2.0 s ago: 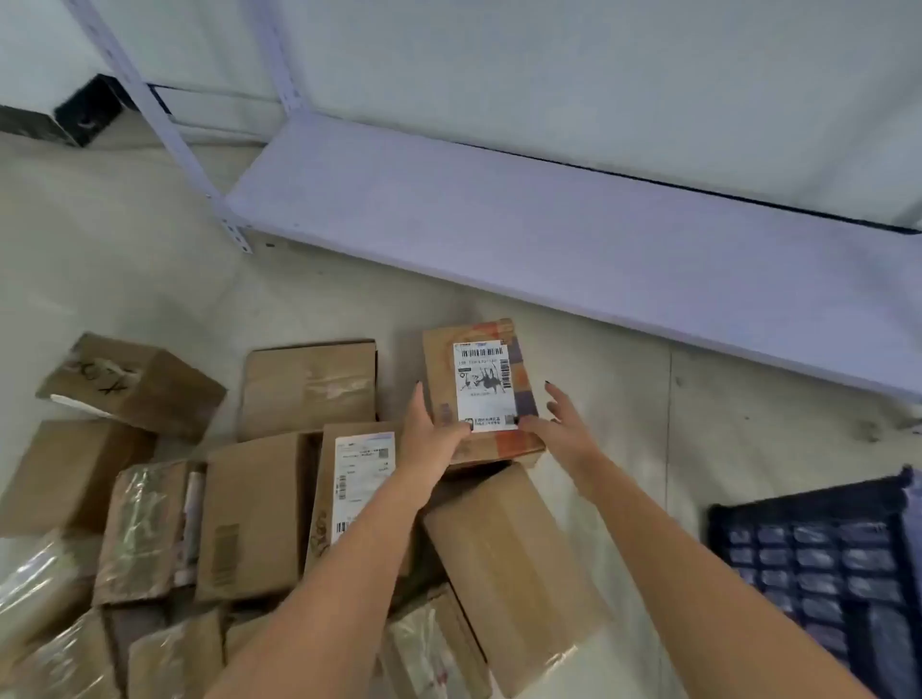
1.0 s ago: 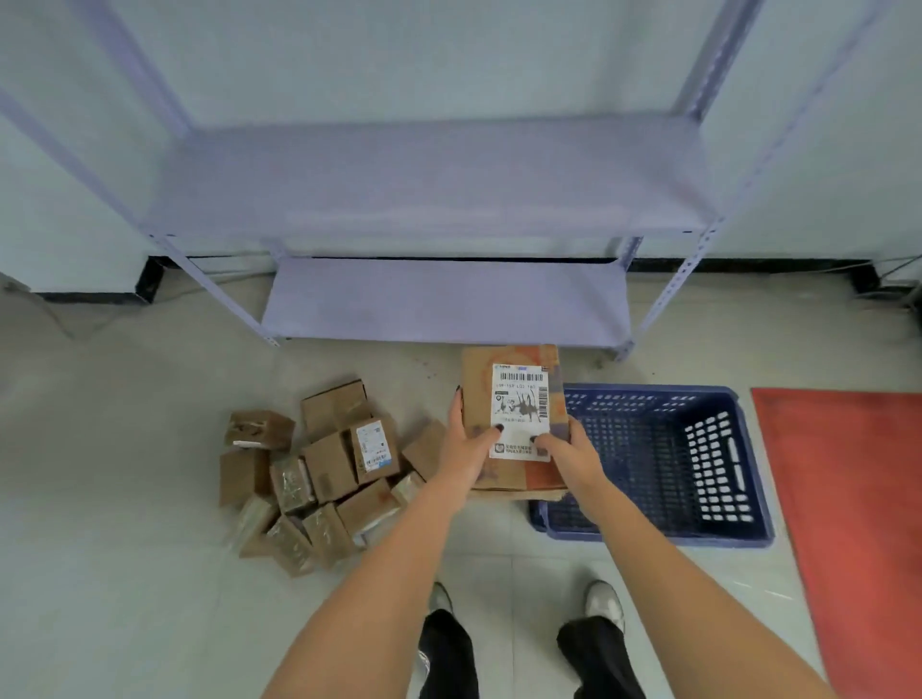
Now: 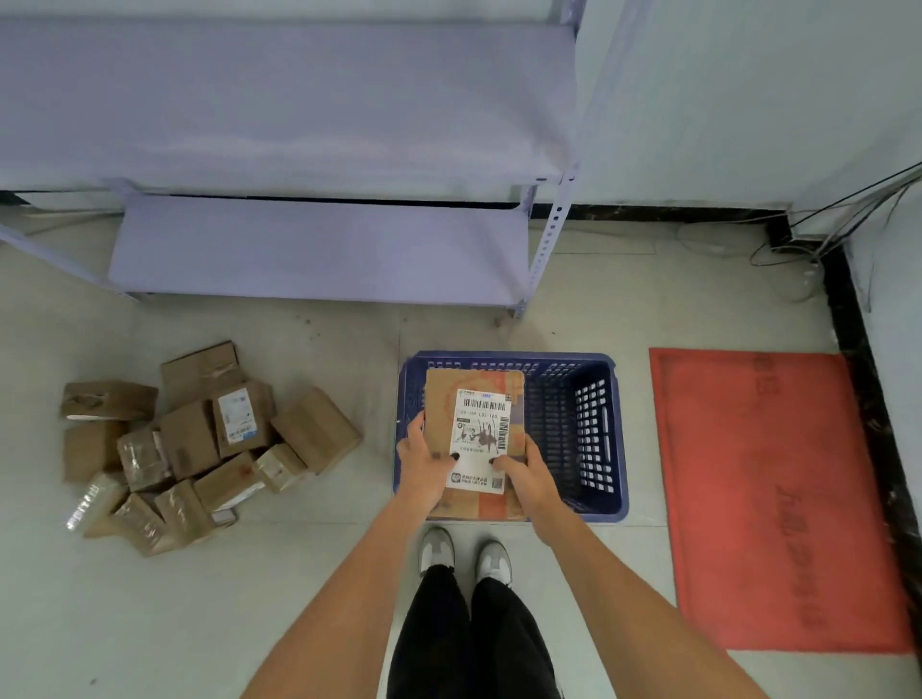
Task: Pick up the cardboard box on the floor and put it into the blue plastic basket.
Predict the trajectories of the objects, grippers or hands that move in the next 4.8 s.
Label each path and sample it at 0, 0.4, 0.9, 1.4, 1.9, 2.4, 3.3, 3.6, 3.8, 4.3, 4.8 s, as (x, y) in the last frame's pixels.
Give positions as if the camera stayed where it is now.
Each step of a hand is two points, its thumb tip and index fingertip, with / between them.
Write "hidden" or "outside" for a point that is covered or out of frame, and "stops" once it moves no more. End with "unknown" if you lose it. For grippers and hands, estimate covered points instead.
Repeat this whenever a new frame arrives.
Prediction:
cardboard box with orange stripe: (474, 441) (459, 423) (446, 411) stops
cardboard box with label marked 134: (317, 429) (317, 429) (317, 429) (317, 429) (317, 429) (317, 429) (316, 430) (304, 417) (299, 402) (347, 342) (484, 366)
left hand: (453, 460)/(423, 415) (440, 414)/(428, 404) (437, 411)/(418, 397) (435, 418)/(426, 405) (410, 406)/(391, 380) (277, 457)/(267, 439) (290, 418)/(291, 422) (282, 405)/(270, 404) (265, 388)/(259, 378) (298, 358)/(313, 364) (455, 406)/(447, 381)
right hand: (494, 464)/(505, 435) (471, 436)/(484, 422) (452, 420)/(473, 404) (454, 418)/(477, 400) (429, 406)/(442, 373) (300, 443)/(322, 405) (314, 422)/(333, 401) (307, 394)/(323, 387) (319, 362)/(337, 364) (395, 336)/(397, 350) (514, 410)/(530, 370)

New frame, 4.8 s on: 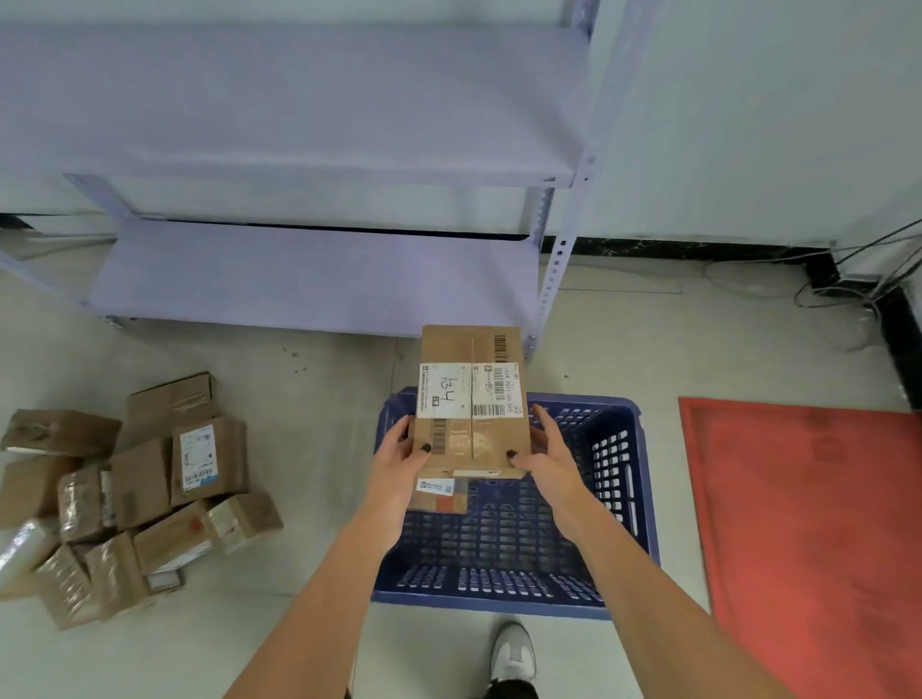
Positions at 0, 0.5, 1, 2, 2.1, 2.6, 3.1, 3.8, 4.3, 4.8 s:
cardboard box with label marked 134: (471, 401) (464, 480) (441, 468) (432, 458) stops
cardboard box with white and blue label: (207, 458) (207, 458) (207, 458) (207, 458) (207, 458) (207, 458) (207, 458) (209, 459) (169, 418) (233, 352)
left hand: (430, 450)/(424, 418) (434, 525)/(422, 478) (424, 485)/(422, 466) (410, 460)/(381, 430) (379, 463)/(350, 426) (125, 522)/(121, 496) (77, 578)/(79, 553) (184, 481)/(176, 465) (133, 450)/(135, 421) (206, 391)/(194, 358)
right hand: (507, 459)/(530, 409) (485, 537)/(508, 472) (458, 507)/(476, 464) (433, 486)/(444, 432) (406, 482)/(422, 426) (166, 520)/(202, 463) (129, 539)/(162, 493) (208, 482)/(233, 451) (165, 451)/(194, 417) (237, 390)/(266, 349)

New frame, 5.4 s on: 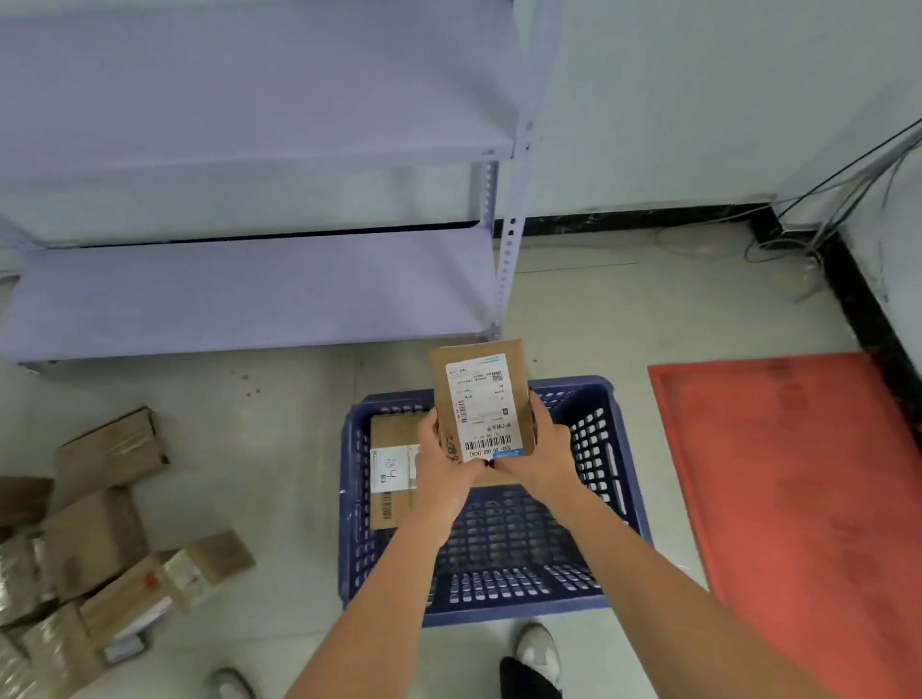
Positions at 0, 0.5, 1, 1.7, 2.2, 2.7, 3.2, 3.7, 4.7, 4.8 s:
cardboard box with white and blue label: (484, 411) (499, 452) (502, 457) (476, 457) stops
cardboard box with printed barcode: (94, 540) (94, 540) (94, 540) (94, 540) (94, 540) (94, 540) (94, 540) (94, 540) (72, 520) (68, 519)
left hand: (493, 457)/(446, 407) (492, 483)/(456, 438) (499, 484)/(465, 447) (479, 482)/(460, 448) (477, 464)/(462, 428) (297, 463)/(268, 418) (24, 578)/(10, 535) (3, 600)/outside (14, 554)/outside outside
right hand: (475, 451)/(514, 395) (511, 482)/(535, 437) (509, 483)/(536, 443) (483, 483)/(507, 447) (490, 475)/(513, 429) (337, 468)/(357, 412) (48, 556)/(94, 492) (28, 588)/(63, 527) (40, 543)/(75, 488) (26, 517)/(61, 482)

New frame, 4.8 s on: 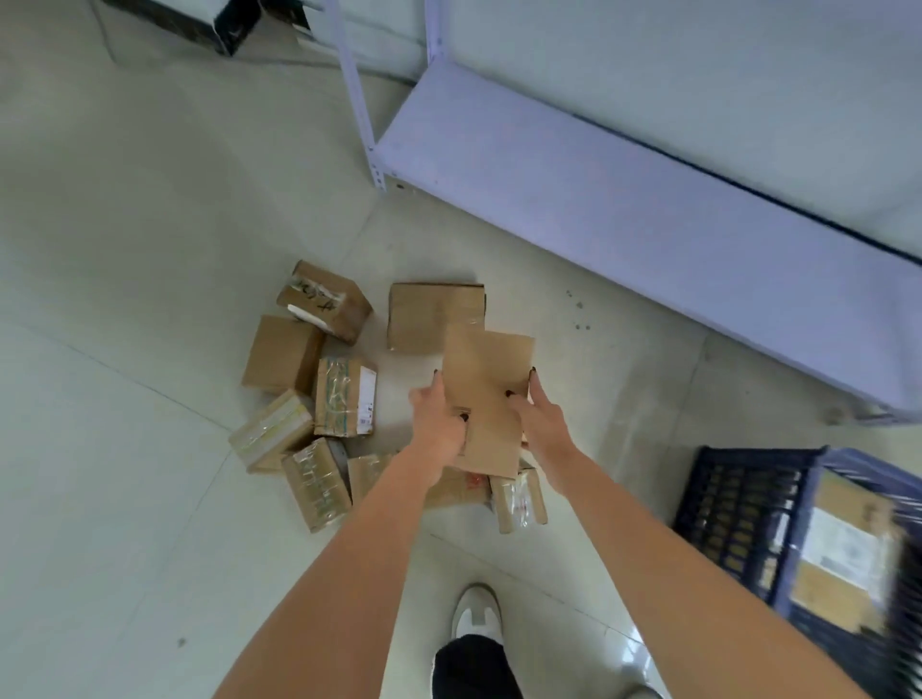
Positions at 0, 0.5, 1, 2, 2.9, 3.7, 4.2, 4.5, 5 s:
cardboard box with printed barcode: (486, 399) (710, 399) outside outside (905, 580) (918, 583) stops
left hand: (452, 417)/(440, 367) (724, 409)/(687, 390) outside outside outside outside (784, 599)/(734, 521) (563, 591)/(533, 526) (452, 558)/(425, 533)
right hand: (508, 397)/(521, 368) (852, 432)/(801, 420) outside outside outside outside (817, 621)/(827, 545) (599, 596)/(615, 523) (482, 517)/(468, 469)

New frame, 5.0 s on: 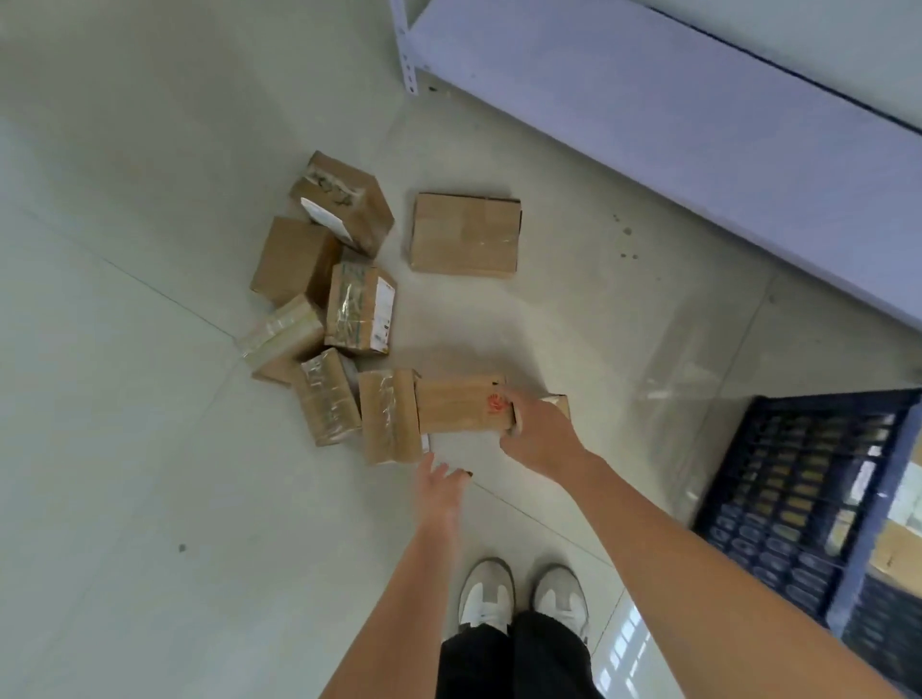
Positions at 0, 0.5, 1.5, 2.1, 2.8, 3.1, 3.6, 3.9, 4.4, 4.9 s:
cardboard box with red stamp: (462, 404) (456, 391) (777, 343) outside outside outside outside outside outside outside
left hand: (467, 478)/(438, 452) (474, 416)/(441, 418) (757, 340)/(726, 305) outside outside outside outside outside outside outside
right hand: (505, 433)/(492, 383) (461, 408)/(454, 358) (862, 361)/(851, 335) outside outside outside outside outside outside outside

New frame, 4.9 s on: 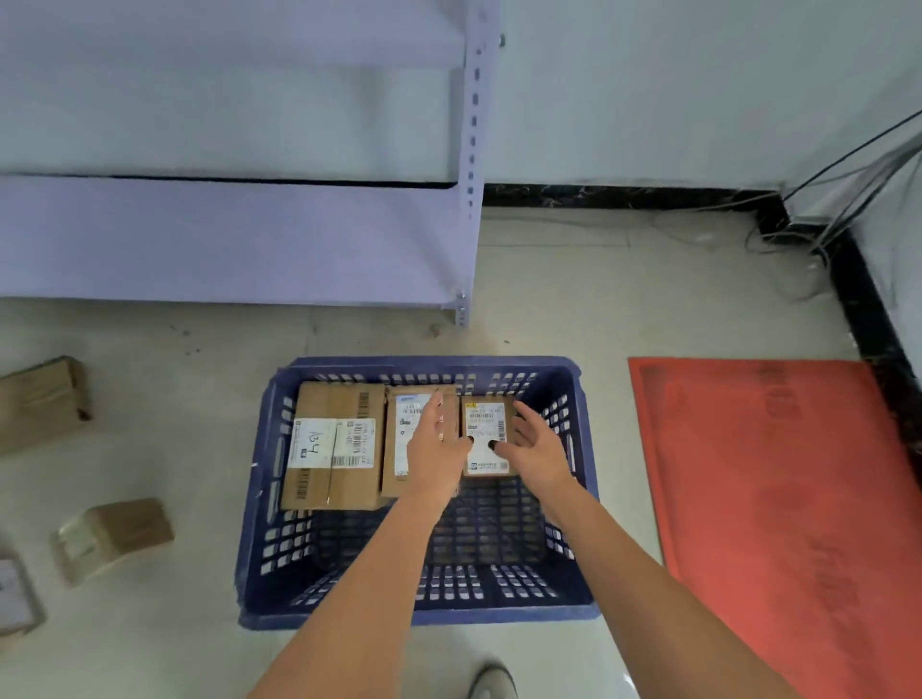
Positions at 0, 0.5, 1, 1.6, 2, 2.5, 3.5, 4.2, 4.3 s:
cardboard box with clear tape: (14, 598) (14, 598) (14, 598) (14, 598) outside outside (298, 444) (522, 452) (518, 448)
left hand: (466, 442)/(441, 392) (191, 487)/(170, 424) outside outside outside outside (245, 492)/(240, 462) (478, 486)/(483, 451) (480, 478)/(480, 443)
right hand: (491, 449)/(511, 404) (228, 483)/(274, 416) outside outside outside outside (287, 471)/(314, 430) (533, 478)/(560, 441) (529, 473)/(554, 441)

